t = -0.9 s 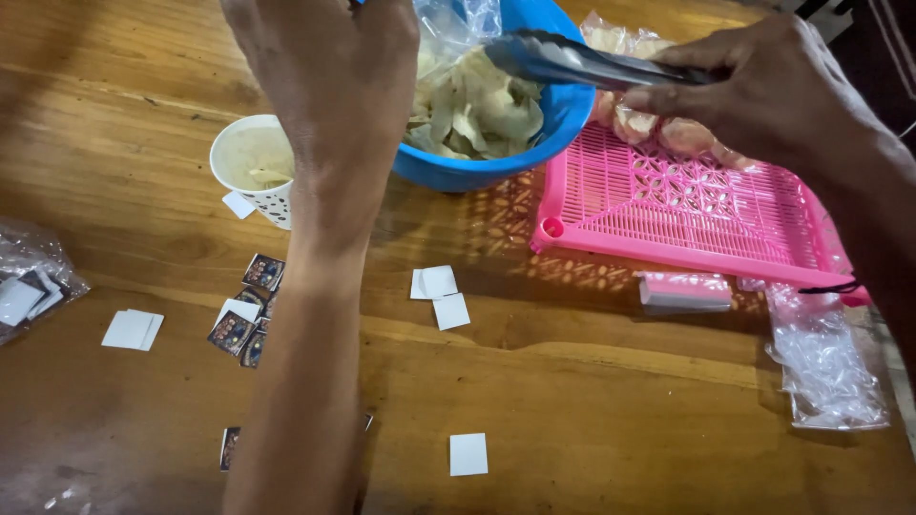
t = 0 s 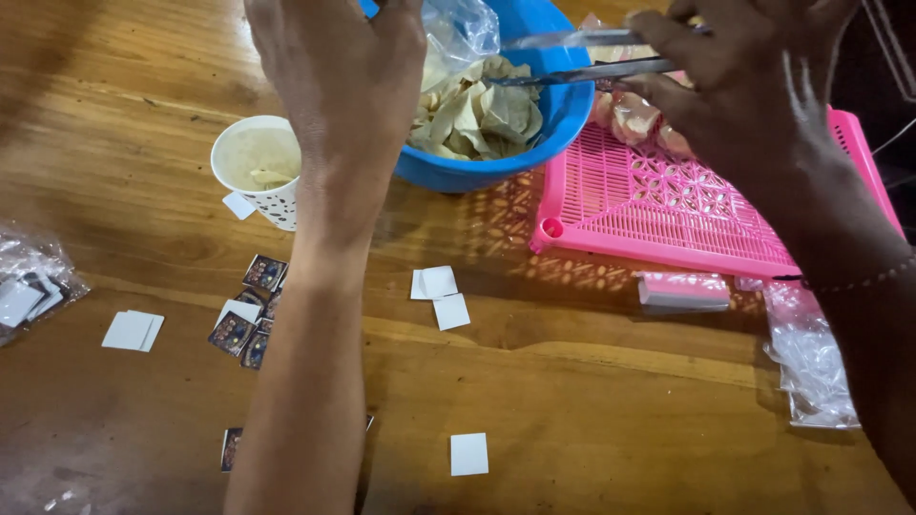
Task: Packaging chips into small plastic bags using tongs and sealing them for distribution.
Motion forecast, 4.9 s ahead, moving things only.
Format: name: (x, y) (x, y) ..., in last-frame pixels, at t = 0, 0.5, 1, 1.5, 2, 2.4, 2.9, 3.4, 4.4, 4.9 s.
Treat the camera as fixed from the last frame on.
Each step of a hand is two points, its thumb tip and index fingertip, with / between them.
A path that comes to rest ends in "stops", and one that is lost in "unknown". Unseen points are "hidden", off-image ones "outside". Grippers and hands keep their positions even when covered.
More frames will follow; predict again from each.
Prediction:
metal tongs: (608, 56) (681, 60) (719, 83) (683, 110) (665, 62) (627, 91) (624, 93) (667, 56) (653, 93) (664, 99)
small clear plastic bag: hidden hidden hidden (510, 93) (489, 63) (505, 59) (509, 54) (513, 61) (519, 72) (497, 51)
clump of pale chips: hidden (539, 11) (552, 17) (518, 75) hidden hidden hidden hidden hidden hidden
right hand: (629, 65)/(646, 21) (703, 93)/(732, 43) (771, 134)/(787, 95) (722, 146)/(751, 92) (696, 98)/(725, 29) (651, 126)/(675, 64) (634, 134)/(658, 82) (678, 91)/(707, 43) (666, 141)/(712, 79) (691, 145)/(720, 75)

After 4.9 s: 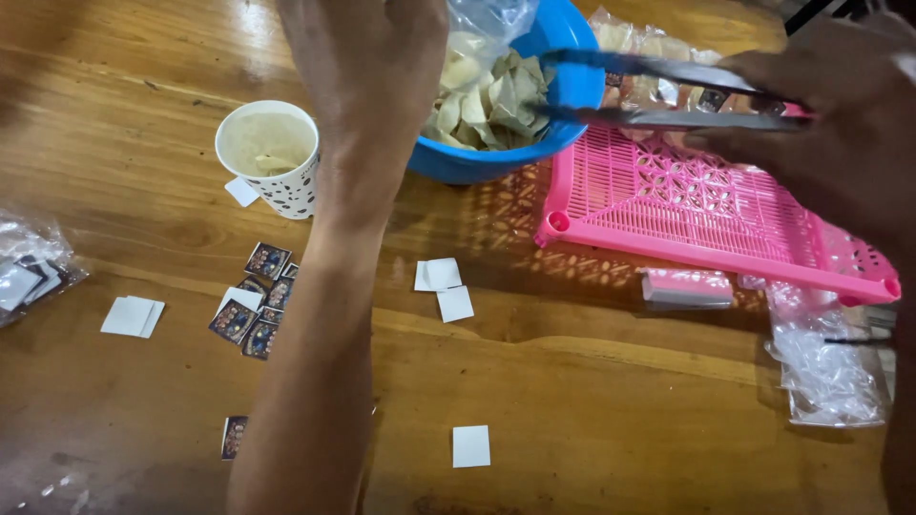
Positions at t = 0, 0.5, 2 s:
metal tongs: (673, 93) (608, 31) (615, 85)
small clear plastic bag: (508, 38) (479, 6) outside
right hand: (699, 140)/(730, 71) (637, 51)/(626, 6) (649, 113)/(650, 70)

